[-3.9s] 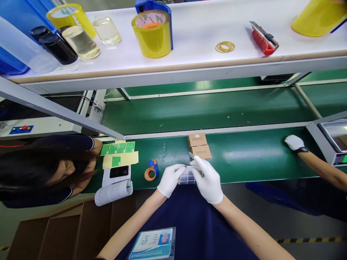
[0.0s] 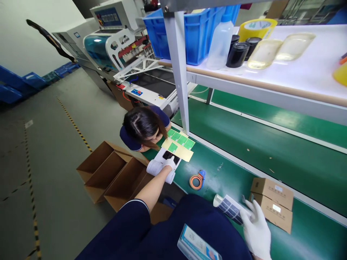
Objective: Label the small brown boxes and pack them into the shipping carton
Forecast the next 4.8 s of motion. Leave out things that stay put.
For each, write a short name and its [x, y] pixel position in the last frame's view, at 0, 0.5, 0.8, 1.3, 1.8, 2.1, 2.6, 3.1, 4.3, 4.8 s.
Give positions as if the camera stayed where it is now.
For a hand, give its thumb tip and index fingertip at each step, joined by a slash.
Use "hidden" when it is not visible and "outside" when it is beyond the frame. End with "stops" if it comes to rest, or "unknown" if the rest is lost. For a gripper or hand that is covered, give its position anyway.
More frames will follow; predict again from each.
silver label sheet: [229, 208] [229, 207] [230, 209] [243, 217] [266, 223] [253, 214] [256, 219] [252, 217] [247, 212] [246, 211]
small brown box: hidden hidden hidden outside outside outside [289, 248] [271, 230] [257, 222] [257, 222]
left hand: [178, 158]/[176, 159] [201, 179]/[203, 178] [220, 193]/[223, 189] [245, 220]/[244, 211] [264, 220]/[257, 217] [250, 213]/[244, 209] [256, 217]/[252, 213] [250, 214]/[245, 210] [245, 208]/[241, 205] [244, 206]/[240, 204]
right hand: [241, 209]/[253, 200] [241, 206]/[252, 199] [243, 209]/[253, 201] [256, 218]/[261, 205] outside outside [287, 243]/[321, 250] [273, 229]/[304, 230] [285, 229]/[286, 214] [281, 227]/[284, 211]

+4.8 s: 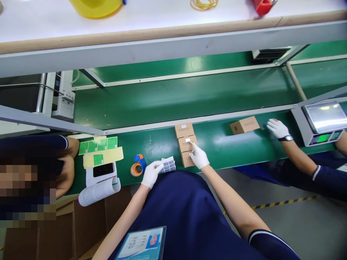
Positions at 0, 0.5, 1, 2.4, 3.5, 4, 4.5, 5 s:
silver label sheet: [168, 165] [169, 164] [174, 164] [175, 161] [174, 159] [154, 169] [154, 169] [171, 169]
small brown box: [245, 126] [237, 125] [221, 143] [208, 154] [207, 154] [211, 155] [211, 155] [206, 153]
left hand: [163, 165]/[164, 163] [164, 164]/[164, 163] [168, 164]/[167, 163] [169, 160]/[167, 159] [171, 156]/[170, 154] [124, 164]/[126, 162] [101, 171]/[104, 169] [173, 161]/[177, 161]
right hand: [192, 154]/[190, 142] [241, 125]/[245, 117] [221, 141]/[231, 129] [212, 148]/[211, 151] [216, 149]/[219, 144] [205, 163]/[212, 152] [205, 160]/[210, 154] [205, 155]/[205, 152]

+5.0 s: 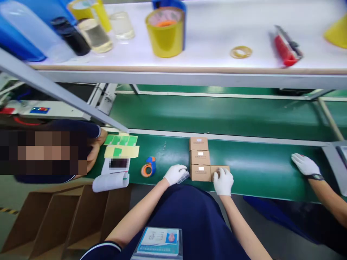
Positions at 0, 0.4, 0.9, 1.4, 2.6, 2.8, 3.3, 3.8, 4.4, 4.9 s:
small brown box: [199, 144] [200, 143] [218, 146] [218, 156] [217, 146] [218, 145] [219, 146] [219, 146] [217, 145] [229, 151]
small brown box: [200, 157] [200, 157] [203, 158] hidden [201, 145] [201, 145] [202, 144] [202, 144] [200, 143] [216, 150]
small brown box: [201, 173] [201, 173] [201, 173] [201, 173] [201, 173] [201, 173] [202, 172] [199, 162] [200, 160] [214, 171]
small brown box: [219, 172] [221, 174] [221, 174] [221, 174] [221, 174] [221, 174] [221, 173] [217, 163] [219, 161] [200, 201]
left hand: [186, 170]/[189, 171] [194, 150]/[191, 144] [211, 145]/[211, 142] unknown
right hand: [218, 173]/[219, 169] [208, 145]/[209, 138] [222, 142]/[220, 139] [222, 153]/[220, 150] [218, 144]/[218, 145] [222, 145]/[220, 145] [226, 183]/[229, 169] [219, 162]/[219, 161] [223, 146]/[222, 146] unknown

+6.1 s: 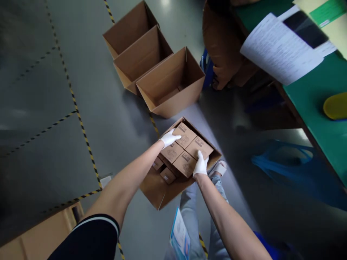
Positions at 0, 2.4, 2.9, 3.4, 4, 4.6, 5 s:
right hand: [199, 152]/[207, 151] outside unknown

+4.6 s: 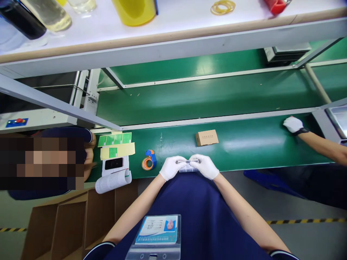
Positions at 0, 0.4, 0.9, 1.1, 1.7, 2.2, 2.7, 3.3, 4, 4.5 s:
silver label sheet: [188, 167] [190, 168] [187, 166] [188, 167] [186, 161] [187, 161] [185, 162] [185, 164] [184, 153] [183, 148]
left hand: [186, 164]/[187, 162] [187, 164]/[187, 164] [185, 163]/[184, 162] [185, 163]/[184, 162] [182, 156]/[184, 157] [183, 155]/[185, 156] [184, 156]/[188, 157] [190, 165]/[191, 160] unknown
right hand: [191, 163]/[190, 162] [192, 164]/[193, 164] [190, 162]/[191, 163] [191, 162]/[192, 163] [194, 156]/[193, 152] [196, 154]/[193, 154] [194, 156]/[190, 147] [191, 156]/[187, 144] [218, 129]/[218, 119] [212, 130]/[210, 121]

